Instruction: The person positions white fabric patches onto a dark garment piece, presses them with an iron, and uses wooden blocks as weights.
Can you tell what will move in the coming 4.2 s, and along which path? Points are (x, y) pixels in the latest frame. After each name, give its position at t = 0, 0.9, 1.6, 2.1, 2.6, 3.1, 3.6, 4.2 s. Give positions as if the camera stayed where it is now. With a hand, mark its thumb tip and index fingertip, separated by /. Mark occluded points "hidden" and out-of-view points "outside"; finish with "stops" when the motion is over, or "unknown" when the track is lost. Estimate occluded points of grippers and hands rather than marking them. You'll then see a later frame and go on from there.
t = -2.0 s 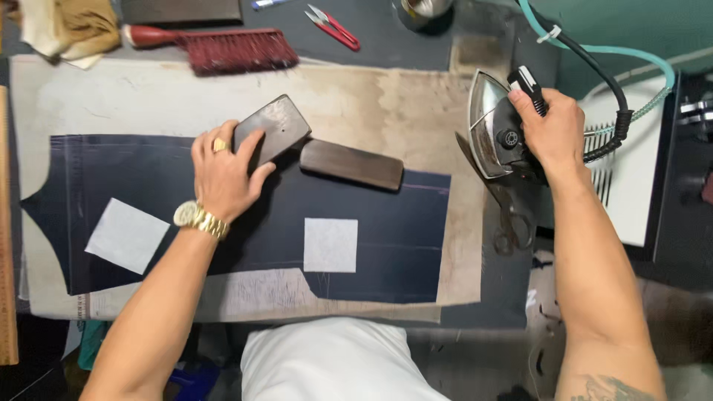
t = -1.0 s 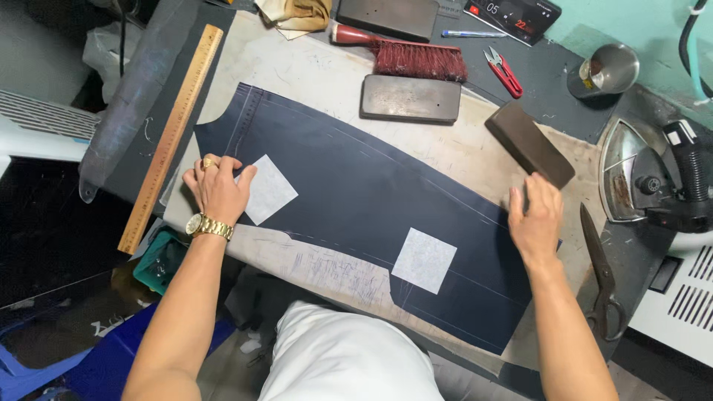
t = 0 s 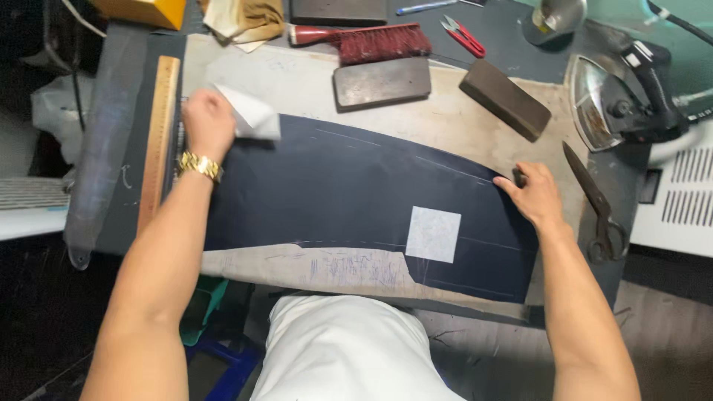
dark navy garment piece: (356, 195) (355, 163) (329, 203) (325, 197) (332, 205) stops
white square fabric patch: (247, 115) (286, 60) (286, 60) hidden hidden hidden hidden hidden
left hand: (225, 103)/(225, 112) (154, 182)/(158, 158) (193, 229)/(201, 203) (324, 234)/(339, 226) (349, 227)/(365, 213) (352, 232)/(368, 218) (390, 242)/(403, 234) (440, 269)/(437, 268)
right hand: (497, 180)/(515, 166) (582, 268)/(574, 264) (470, 287)/(482, 282) (470, 260)/(472, 253) (471, 253)/(475, 244) (471, 254)/(476, 244) (533, 261)/(531, 258) (530, 265)/(528, 263)

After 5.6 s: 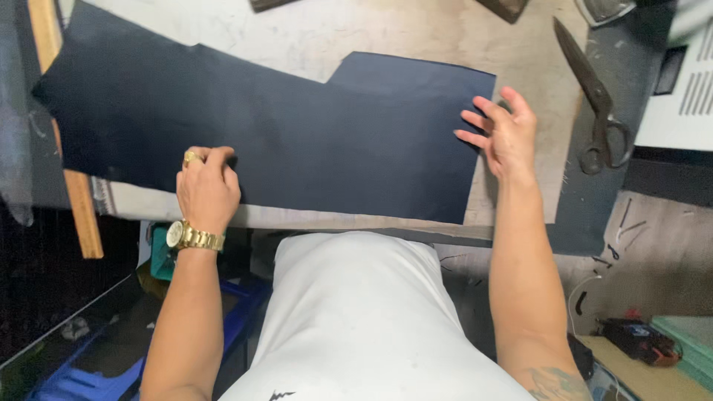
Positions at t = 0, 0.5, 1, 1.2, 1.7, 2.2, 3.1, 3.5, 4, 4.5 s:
white square fabric patch: hidden hidden hidden hidden outside (319, 192) (348, 162) (351, 115) stops
left hand: (226, 169)/(232, 154) (180, 168)/(189, 152) (187, 168)/(197, 153) (172, 126)/(183, 121) outside (321, 174)/(317, 179) (329, 157)/(325, 167) (334, 117)/(319, 120) (335, 133)/(331, 103) (336, 136)/(332, 106)
right hand: (480, 101)/(503, 89) (481, 102)/(499, 93) (474, 100)/(494, 93) (473, 99)/(497, 91) (468, 149)/(481, 143) (350, 195)/(358, 180) (366, 163)/(373, 149) (404, 125)/(404, 118) (407, 116)/(409, 113) (381, 134)/(385, 124)

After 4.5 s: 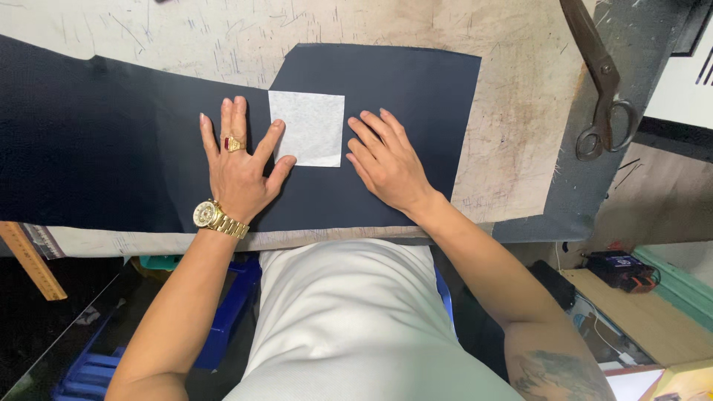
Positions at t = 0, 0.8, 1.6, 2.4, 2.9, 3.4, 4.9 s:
left hand: (295, 154)/(283, 120) (283, 149)/(272, 120) (295, 153)/(283, 123) (293, 149)/(281, 117) (296, 153)/(285, 122) (296, 154)/(284, 122) (282, 94)/(275, 65)
right hand: (346, 152)/(349, 141) (336, 174)/(342, 163) (347, 168)/(353, 161) (327, 165)/(343, 145) (339, 155)/(347, 148) (334, 155)/(345, 146) (413, 88)/(428, 73)

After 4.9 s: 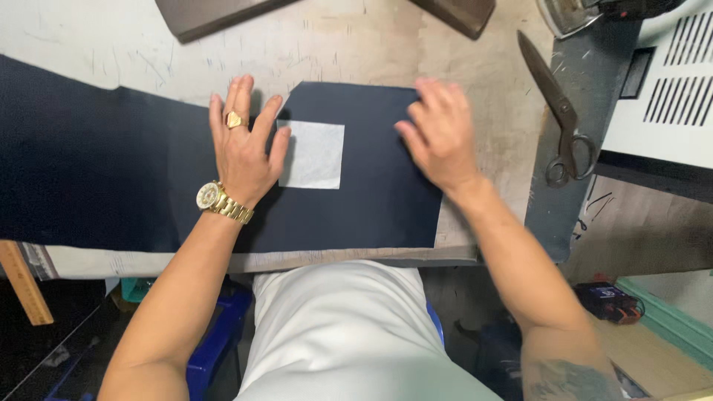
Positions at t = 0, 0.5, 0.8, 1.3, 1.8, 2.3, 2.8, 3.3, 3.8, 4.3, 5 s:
steam iron with black handle: (579, 13) (579, 13) outside (404, 116) (286, 162) (305, 186) (264, 172) (299, 149) (309, 147) (311, 171) (285, 232)
wide grey-brown weight block: (221, 13) (221, 13) (221, 13) (221, 13) (221, 13) outside (179, 10) (161, 218) (161, 211) stops
long brown wooden block: (459, 13) outside outside (126, 146) (122, 142) (120, 130) stops
left hand: (288, 122)/(283, 97) (417, 8)/outside (407, 28)/outside (146, 181)/(83, 154) (143, 137)/(100, 115) (251, 27)/outside (206, 54)/outside (193, 230)/(154, 226) (173, 231)/(152, 226) (173, 234)/(151, 229) (162, 243)/(149, 231)
right hand: (402, 119)/(415, 107) (625, 10)/outside outside (395, 66)/(418, 88) (249, 167)/(295, 153) (283, 210)/(326, 191) (225, 172)/(267, 160) (256, 143)/(306, 122) (259, 142)/(307, 121) (278, 181)/(308, 151) (273, 276)/(281, 232)

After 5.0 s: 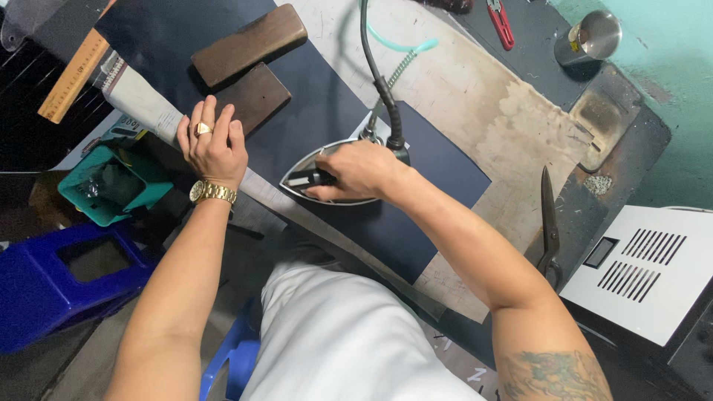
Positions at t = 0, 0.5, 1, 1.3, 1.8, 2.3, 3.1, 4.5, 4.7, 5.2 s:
steam iron with black handle: (332, 176) (386, 186) (350, 152) (350, 150) (361, 164) (369, 162) (389, 129) (384, 130) stops
right hand: (310, 193)/(331, 172) (375, 178)/(406, 181) (330, 141)/(357, 138) (325, 137)/(353, 136) (339, 152)/(366, 152) (352, 148)/(380, 150) (374, 96)/(402, 109) (367, 108)/(396, 114) stops

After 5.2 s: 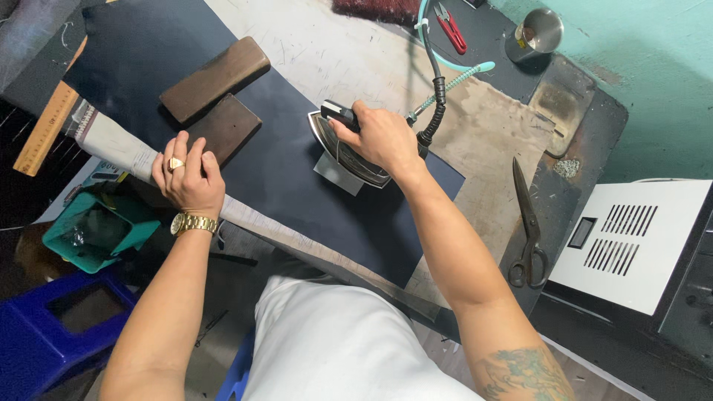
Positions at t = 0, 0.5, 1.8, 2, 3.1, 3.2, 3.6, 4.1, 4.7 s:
steam iron with black handle: (351, 145) (352, 143) (352, 146) (352, 147) (353, 145) (354, 147) (382, 168) (357, 158) (321, 163)
right hand: (331, 127)/(360, 127) (331, 125)/(361, 126) (331, 126)/(360, 126) (332, 126)/(360, 128) (333, 126)/(360, 128) (336, 126)/(362, 128) (366, 153)/(393, 156) (341, 142)/(368, 143) (294, 156)/(320, 148)

